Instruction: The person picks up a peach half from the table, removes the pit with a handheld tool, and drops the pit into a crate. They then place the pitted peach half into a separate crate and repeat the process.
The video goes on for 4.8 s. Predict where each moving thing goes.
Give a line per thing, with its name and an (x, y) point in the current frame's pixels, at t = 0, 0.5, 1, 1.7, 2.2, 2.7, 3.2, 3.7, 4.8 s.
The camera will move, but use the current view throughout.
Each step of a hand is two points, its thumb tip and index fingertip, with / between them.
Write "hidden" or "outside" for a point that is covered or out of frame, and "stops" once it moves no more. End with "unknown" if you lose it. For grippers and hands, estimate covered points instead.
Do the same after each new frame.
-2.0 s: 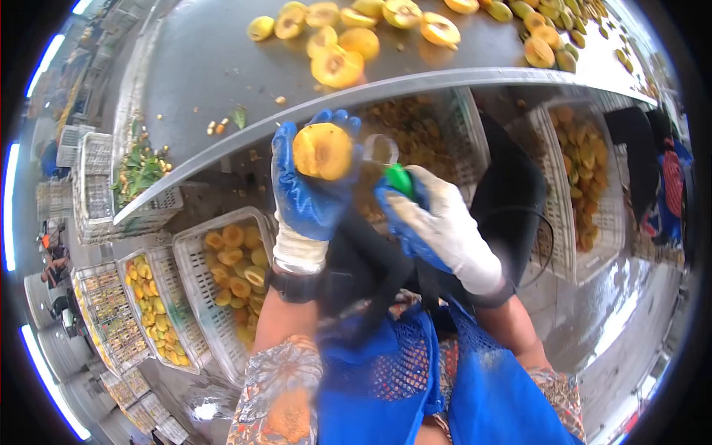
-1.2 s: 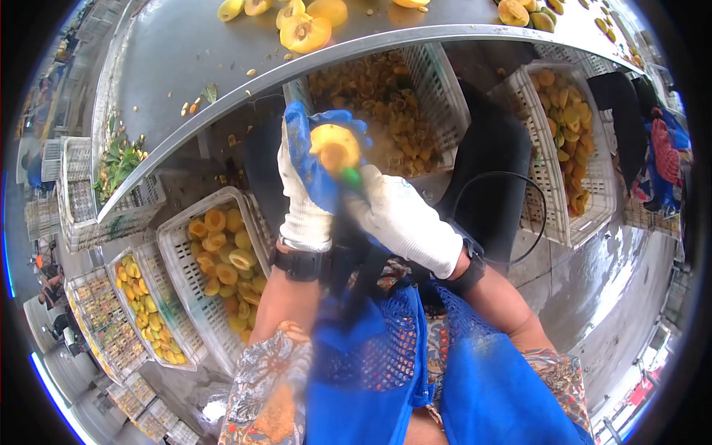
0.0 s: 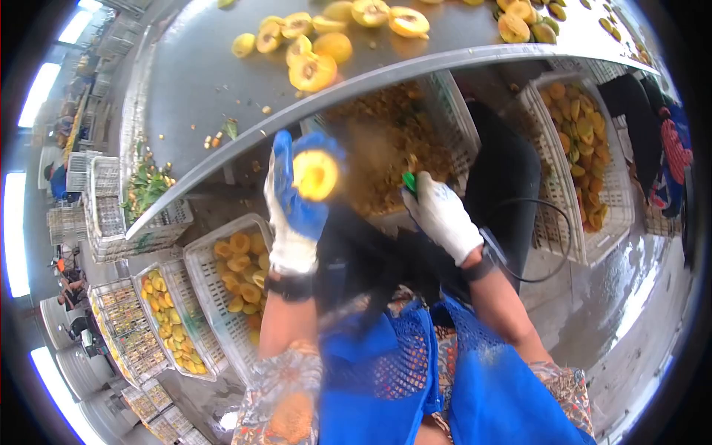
green-handled pitting tool: (409, 180) (407, 185) (416, 163) (368, 178) (364, 198) (372, 222) (374, 231) (373, 222) (392, 193)
yellow peach half: (243, 46) (243, 46) (259, 76) (304, 154) (345, 178) (366, 200) (364, 210) (368, 199) (383, 168)
left hand: (275, 146)/(315, 137) (178, 176)/(160, 166) (258, 37)/(245, 37) (267, 141)/(310, 118) (303, 155)/(349, 139) (356, 154)/(383, 180) (357, 164)/(382, 192) (345, 161)/(376, 174) (361, 137)/(388, 145)
right hand: (405, 193)/(419, 193) (403, 195)/(414, 186) (409, 173)/(417, 161) (362, 199)/(374, 190) (359, 224)/(375, 206) (365, 241)/(370, 233) (373, 248)/(368, 265) (370, 235)/(365, 256) (404, 199)/(397, 216)

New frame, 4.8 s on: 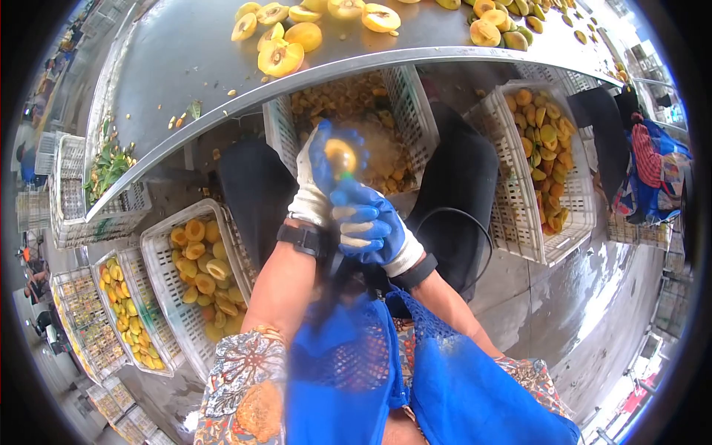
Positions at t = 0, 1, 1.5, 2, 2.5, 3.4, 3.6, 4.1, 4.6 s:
green-handled pitting tool: (345, 176) (372, 151) (372, 150) (363, 99) (318, 180) (331, 210) (328, 208) (337, 190) (365, 167)
yellow peach half: (244, 28) (244, 28) (247, 29) (277, 100) (289, 164) (324, 191) (322, 191) (340, 170) (306, 157)
left hand: (320, 123)/(346, 133) (147, 136)/(143, 130) (248, 34)/(242, 24) (262, 100)/(270, 87) (254, 137)/(296, 124) (327, 140)/(345, 174) (330, 143)/(341, 176) (324, 123)/(351, 148) (277, 121)/(310, 124)
right hand: (357, 183)/(349, 198) (366, 160)/(380, 162) (365, 157)/(377, 167) (347, 108)/(344, 127) (307, 199)/(325, 187) (323, 224)/(329, 235) (325, 218)/(323, 241) (351, 188)/(342, 207) (358, 177)/(369, 180)

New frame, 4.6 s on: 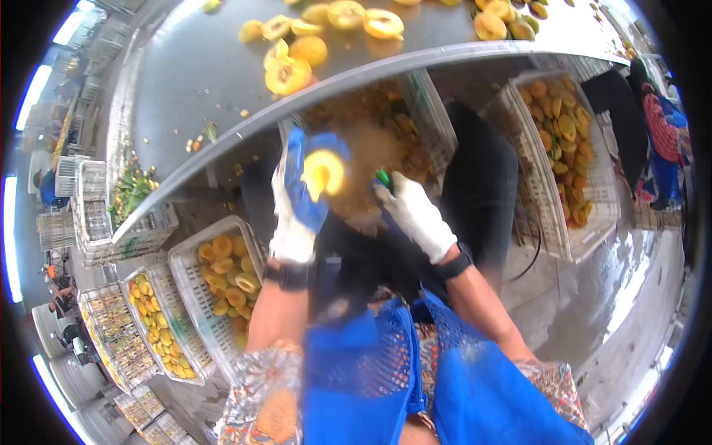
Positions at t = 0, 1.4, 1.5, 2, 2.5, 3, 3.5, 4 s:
green-handled pitting tool: (383, 178) (382, 163) (371, 162) (336, 193) (341, 214) (348, 217) (344, 220) (358, 211)
yellow peach half: (251, 31) (200, 77) (217, 106) (313, 171) (330, 191) (344, 198) (337, 204) (359, 191)
left hand: (290, 141)/(324, 140) (183, 73)/(208, 60) (207, 103)/(231, 87) (278, 164)/(318, 134) (294, 166)/(337, 166) (327, 160)/(359, 182) (318, 156)/(353, 174) (346, 147)/(379, 161)
right hand: (376, 189)/(388, 191) (376, 176)/(383, 174) (363, 179)/(370, 175) (332, 216)/(348, 202) (335, 235)/(347, 229) (352, 227)/(346, 253) (354, 226)/(346, 253) (373, 215)/(362, 235)

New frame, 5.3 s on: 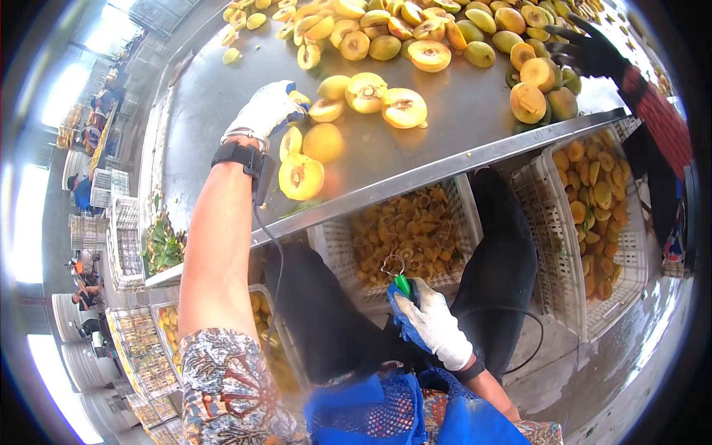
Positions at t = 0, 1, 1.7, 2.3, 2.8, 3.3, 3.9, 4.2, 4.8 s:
green-handled pitting tool: (400, 283) (346, 334) (357, 335) (348, 340) (351, 348) (352, 342) (393, 284) (392, 290) (403, 277)
yellow peach half: (299, 99) (323, 306) (345, 325) (342, 319) (348, 331) (351, 330) (279, 318) hidden hidden
left hand: (299, 107)/(293, 92) (283, 284)/(324, 268) (317, 289)/(356, 294) (318, 280)/(356, 289) (354, 295)/(373, 315) (351, 294)/(371, 318) (245, 289)/(275, 277) (214, 327)/(198, 324) (307, 181)/(285, 158)
right hand: (393, 303)/(399, 294) (338, 353)/(356, 337) (350, 354)/(364, 347) (345, 350)/(343, 364) (355, 353)/(348, 372) (367, 341)/(353, 365) (385, 297)/(396, 293) (387, 301)/(402, 299) (395, 293)/(404, 293)

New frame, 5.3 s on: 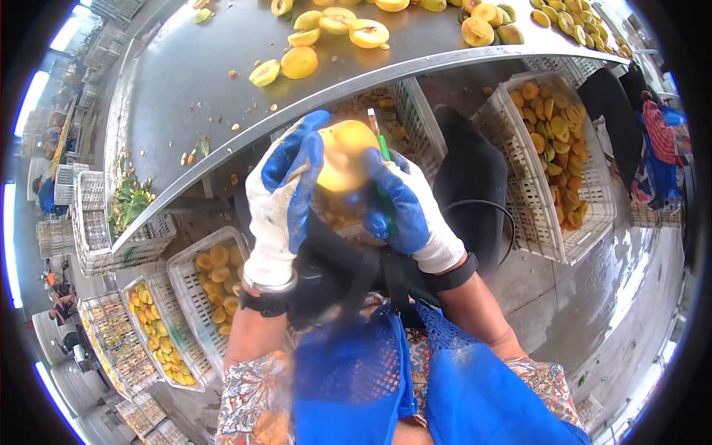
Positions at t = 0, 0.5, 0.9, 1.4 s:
green-handled pitting tool: (382, 145) (367, 204) (348, 219) (344, 228)
large yellow peach half: (345, 156) (324, 193) (329, 203) (336, 208)
left hand: (320, 152)/(315, 119) (280, 167)/(326, 149) (286, 173)/(329, 160) (301, 177)/(333, 177)
right hand: (370, 156)/(353, 162) (352, 225)/(369, 221) (340, 240)/(358, 232) (337, 247)/(349, 251)

